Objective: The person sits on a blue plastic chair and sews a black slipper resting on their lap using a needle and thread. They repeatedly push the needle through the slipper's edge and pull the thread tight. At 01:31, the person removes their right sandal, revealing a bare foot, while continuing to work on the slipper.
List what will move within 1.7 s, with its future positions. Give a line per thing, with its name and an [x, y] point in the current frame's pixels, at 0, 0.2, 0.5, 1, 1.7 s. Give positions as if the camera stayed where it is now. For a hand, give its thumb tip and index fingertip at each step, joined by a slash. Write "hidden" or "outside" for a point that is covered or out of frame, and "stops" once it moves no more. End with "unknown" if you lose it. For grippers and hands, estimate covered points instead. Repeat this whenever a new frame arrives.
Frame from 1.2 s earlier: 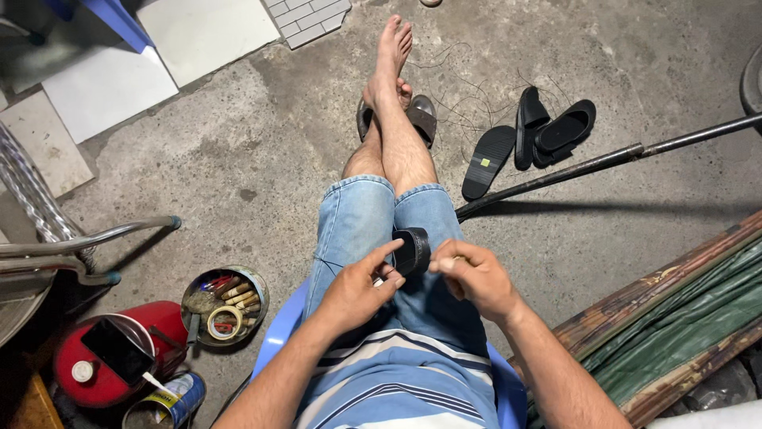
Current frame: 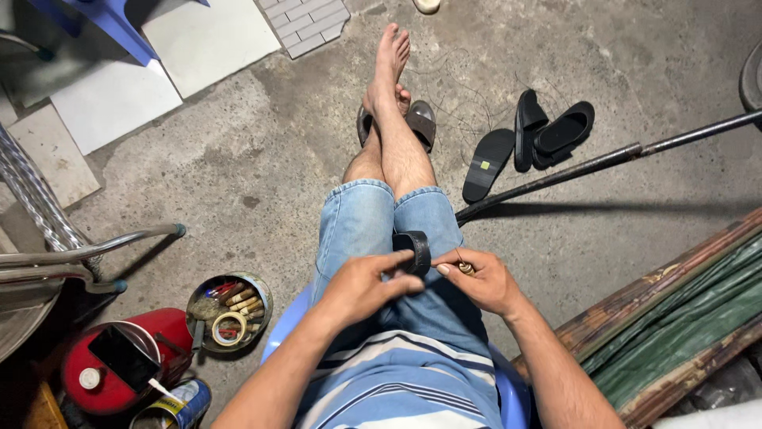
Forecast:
sewing awl needle: [460, 267] [456, 264] [448, 238] [426, 255] [433, 251]
thin dark thread: [457, 254] hidden hidden hidden [338, 261]
left hand: [413, 285]/[411, 254] [404, 268]/[414, 252] [381, 262]/[386, 258] [396, 271]/[400, 255] [418, 261]/[420, 257]
right hand: [441, 267]/[434, 264] [440, 266]/[436, 265] [443, 250]/[431, 238] [443, 266]/[426, 258] [452, 265]/[432, 255]

